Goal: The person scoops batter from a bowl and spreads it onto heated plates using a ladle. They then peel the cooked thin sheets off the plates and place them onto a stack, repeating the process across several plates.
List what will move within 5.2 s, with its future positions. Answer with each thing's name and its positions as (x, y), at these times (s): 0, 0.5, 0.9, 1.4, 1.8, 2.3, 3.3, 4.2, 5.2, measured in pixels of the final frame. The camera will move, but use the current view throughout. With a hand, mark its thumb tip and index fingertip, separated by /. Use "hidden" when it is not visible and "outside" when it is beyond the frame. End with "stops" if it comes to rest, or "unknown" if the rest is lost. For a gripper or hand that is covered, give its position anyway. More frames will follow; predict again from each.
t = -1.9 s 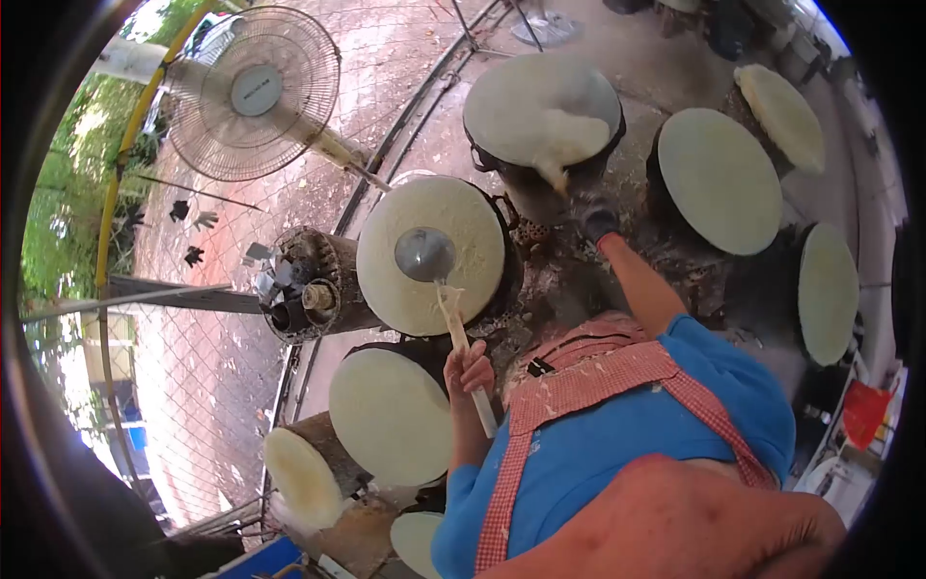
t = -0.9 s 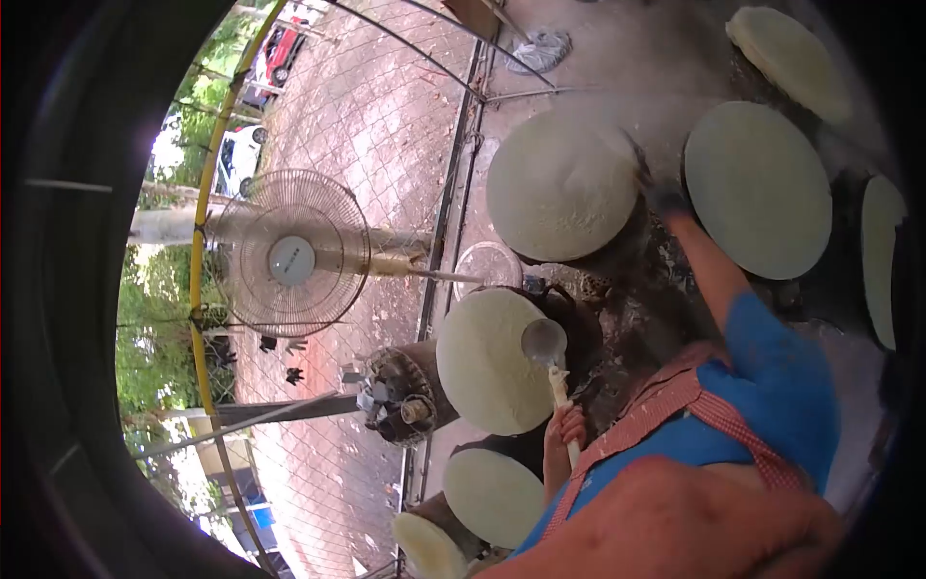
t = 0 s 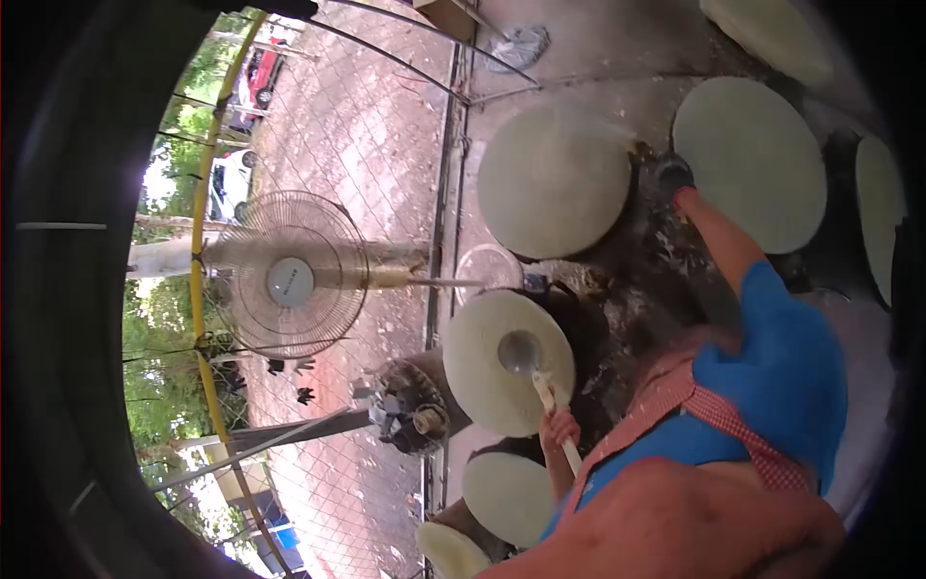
metal ladle with pale handle: (543, 388) (527, 302) (563, 242) (582, 367) (635, 508) (710, 565) (723, 578) hidden outside
long flat wooden spatula: (615, 142) (604, 178) (597, 217) (578, 277) (577, 383) (618, 551) outside hidden (435, 569)
thin round pale cooked sheet: outside outside outside outside outside outside outside hidden (455, 555)
left hand: (549, 406)/(549, 393) (530, 307)/(532, 319) (575, 241)/(574, 252) (589, 376)/(590, 367) (642, 504)/(647, 504) (721, 559)/(726, 559) (732, 574)/(742, 572) unknown
right hand: (645, 176)/(644, 167) (663, 186)/(661, 183) (670, 253)/(669, 247) (677, 292)/(673, 280) (618, 351)/(615, 351) (642, 517)/(632, 507) outside unknown

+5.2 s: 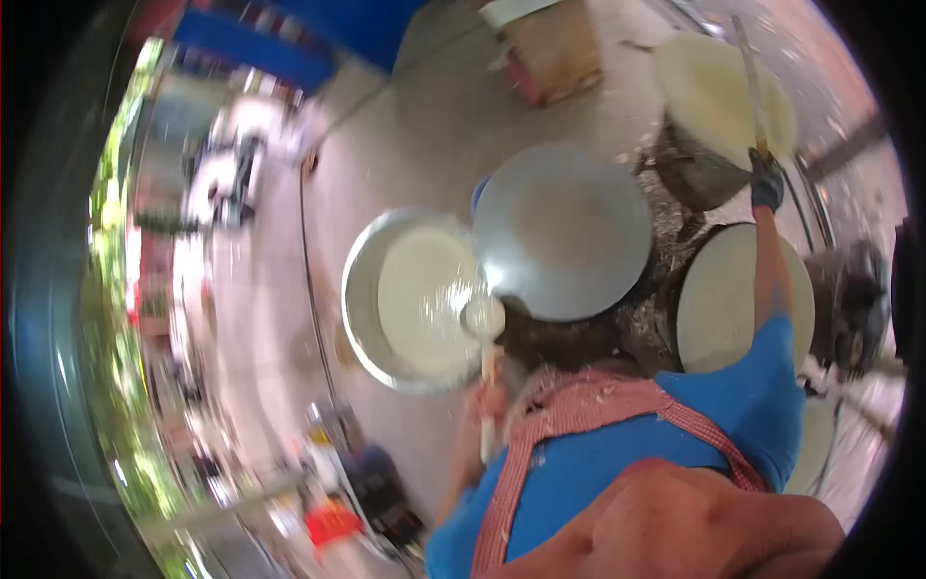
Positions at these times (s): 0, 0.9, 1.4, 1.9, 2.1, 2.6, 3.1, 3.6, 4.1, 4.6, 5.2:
metal ladle with pale handle: (489, 362) (379, 362) (192, 407) (320, 356) (418, 363) (538, 243) (505, 188) (453, 302) (450, 304) (456, 303) (440, 335)
long flat wooden spatula: (752, 90) (433, 350) (246, 294) (414, 325) (508, 361) (605, 286) (617, 236) (635, 227) (553, 248) (555, 237) (559, 202)
left hand: (486, 389)/(497, 375) (380, 362)/(381, 365) (210, 413)/(219, 416) (338, 379)/(337, 391) (416, 354)/(423, 364) (543, 260)/(539, 251) (512, 227)/(498, 195) (451, 325)/(443, 301) (451, 336)/(444, 306) (456, 340)/(447, 310) (450, 372)/(433, 344)
right hand: (753, 151)/(764, 155) (471, 377)/(480, 365) (346, 338)/(339, 319) (493, 393)/(494, 387) (558, 407)/(563, 399) (636, 364)/(646, 343) (629, 296)/(636, 292) (628, 272)/(630, 267) (584, 300)/(583, 287) (613, 295)/(610, 290) (617, 251)/(615, 245)

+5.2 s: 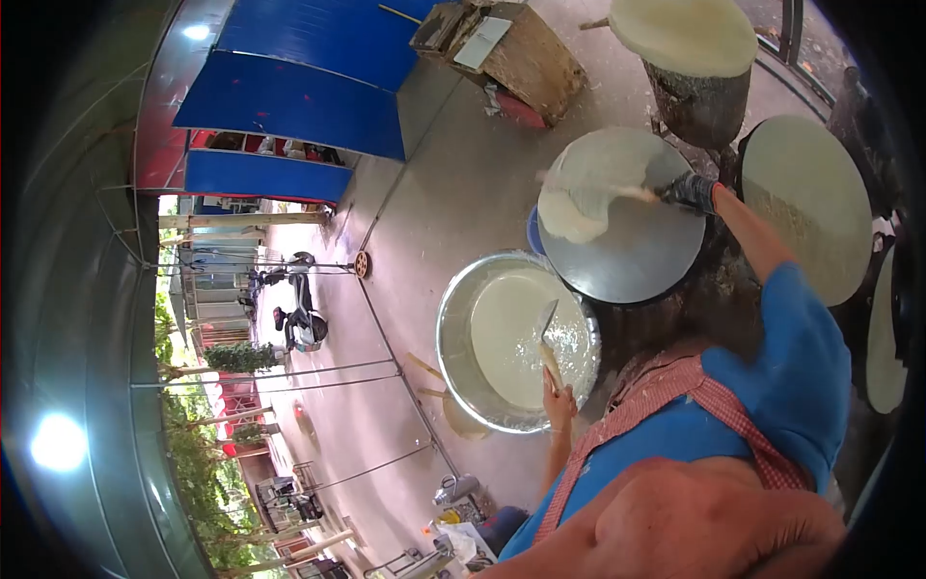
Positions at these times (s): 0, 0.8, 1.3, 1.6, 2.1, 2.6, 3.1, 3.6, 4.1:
metal ladle with pale handle: (548, 358) (549, 403) (553, 416) (549, 421) (524, 432) (526, 457) (563, 424) (584, 423) (555, 426)
long flat wooden spatula: (605, 188) (591, 187) (585, 205) (681, 260) (606, 309) (656, 292) (686, 228) (661, 161) (652, 240)
left hand: (571, 389)/(545, 370) (576, 430)/(549, 418) (579, 439)/(554, 429) (566, 445)/(548, 432) (535, 459)/(536, 448) (532, 481)/(539, 486) (561, 452)/(567, 449) (582, 457)/(584, 465) (557, 440)/(556, 447)
right hand: (674, 206)/(669, 203) (675, 194)/(670, 194) (677, 198)/(672, 199) (766, 238)/(767, 242) (650, 364)/(654, 351) (694, 351)/(698, 344) (708, 282)/(712, 279) (687, 192)/(691, 183) (668, 296)/(669, 290)

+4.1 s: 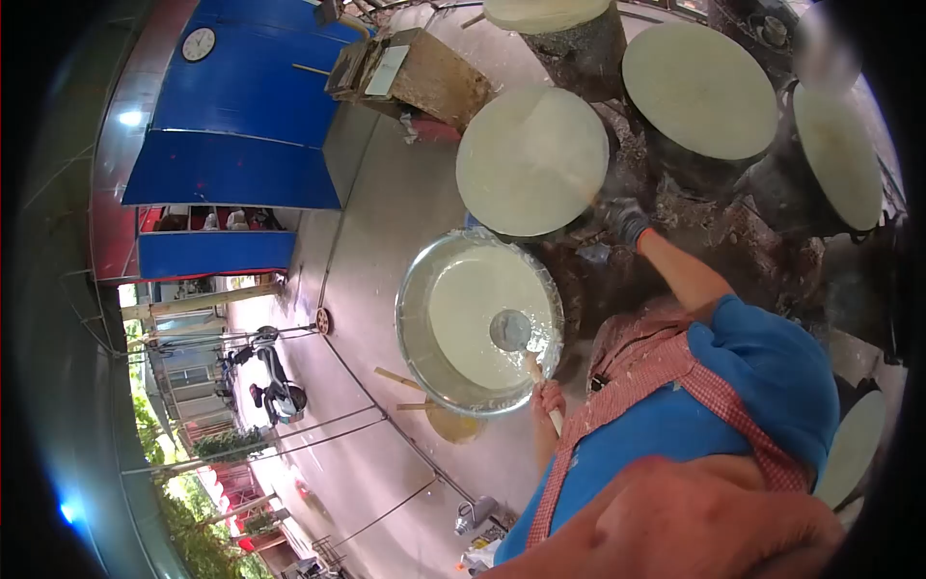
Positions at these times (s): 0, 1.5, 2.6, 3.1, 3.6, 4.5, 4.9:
metal ladle with pale handle: (534, 368) (559, 293) (814, 415) (801, 461) (814, 437) (846, 422) (843, 423)
long flat wooden spatula: (567, 171) (612, 222) (772, 516) outside outside hidden hidden
thin round cooked sheet with brown spots: hidden hidden (716, 570) (716, 570) outside hidden hidden
left hand: (541, 382)/(544, 390) (559, 296)/(556, 314) (811, 407)/(810, 402) (800, 457)/(799, 452) (811, 432)/(812, 428) (843, 422)/(840, 421) (840, 424)/(837, 422)
right hand: (601, 215)/(601, 211) (669, 286)/(671, 269) (711, 533)/(708, 537) outside outside unknown

